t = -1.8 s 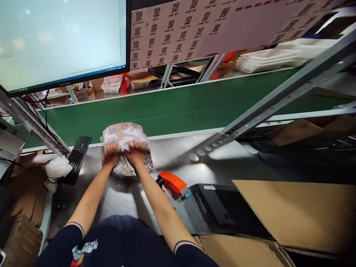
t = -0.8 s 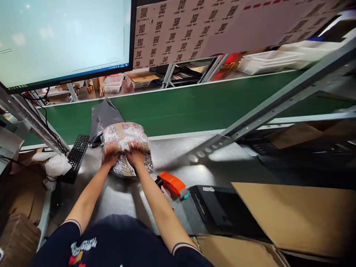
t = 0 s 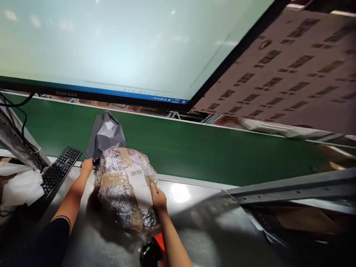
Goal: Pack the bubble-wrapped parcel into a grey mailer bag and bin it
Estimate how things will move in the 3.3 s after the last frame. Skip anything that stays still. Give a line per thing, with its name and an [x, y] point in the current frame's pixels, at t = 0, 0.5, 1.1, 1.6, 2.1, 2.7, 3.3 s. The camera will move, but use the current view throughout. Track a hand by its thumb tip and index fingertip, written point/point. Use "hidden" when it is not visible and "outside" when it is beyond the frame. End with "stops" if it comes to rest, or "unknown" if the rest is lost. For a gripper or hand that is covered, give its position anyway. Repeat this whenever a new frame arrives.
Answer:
bubble-wrapped parcel: [127, 187] [143, 189] [166, 192] stops
grey mailer bag: [107, 136] [95, 177] [85, 224] [89, 237] [95, 238] [88, 251] [94, 250]
left hand: [91, 163]/[93, 160] [82, 227]/[88, 222] [53, 262]/[59, 248] [41, 248]/[43, 238] [66, 217]/[66, 215] [45, 231]/[48, 215] [75, 226]/[70, 209]

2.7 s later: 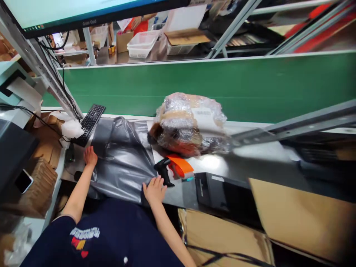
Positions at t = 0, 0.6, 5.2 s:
grey mailer bag: [121, 159] [125, 162] [129, 159]
left hand: [93, 153]/[93, 147] [111, 153]/[106, 145] [113, 163]/[107, 155]
right hand: [145, 180]/[153, 175] [141, 156]/[144, 149] [133, 167]/[136, 159]

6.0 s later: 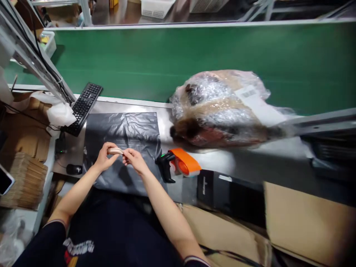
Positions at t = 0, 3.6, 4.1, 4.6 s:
small white tape measure: [115, 151] [79, 138] [79, 137] [79, 148]
left hand: [119, 154]/[116, 148] [84, 139]/[82, 138] [84, 138]/[82, 137] [83, 150]/[81, 147]

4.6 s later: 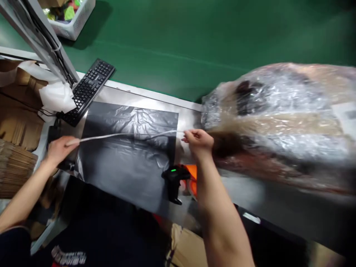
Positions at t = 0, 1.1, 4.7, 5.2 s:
small white tape measure: [72, 142] [106, 178] [88, 211] [89, 208]
left hand: [77, 144]/[76, 141] [107, 177]/[107, 179] [90, 216]/[88, 212] [91, 212]/[91, 207]
right hand: [185, 132]/[185, 134] [145, 98]/[144, 95] unknown

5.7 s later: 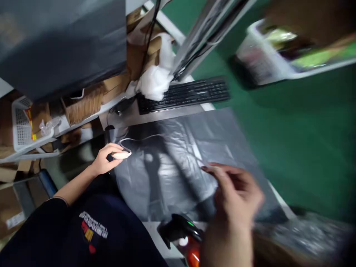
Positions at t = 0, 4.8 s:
left hand: [120, 159]/[120, 154] [195, 101]/[207, 72]
right hand: [208, 167]/[208, 170] [169, 175]/[176, 175]

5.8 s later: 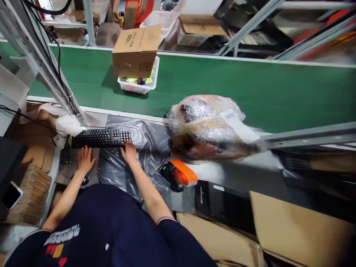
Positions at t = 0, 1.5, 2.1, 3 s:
left hand: [93, 158]/[90, 148] [86, 152]/[82, 144] [86, 149]/[80, 140] [91, 160]/[92, 153]
right hand: [122, 148]/[123, 145] [96, 145]/[96, 143] [94, 141]/[94, 138] [124, 151]/[126, 146]

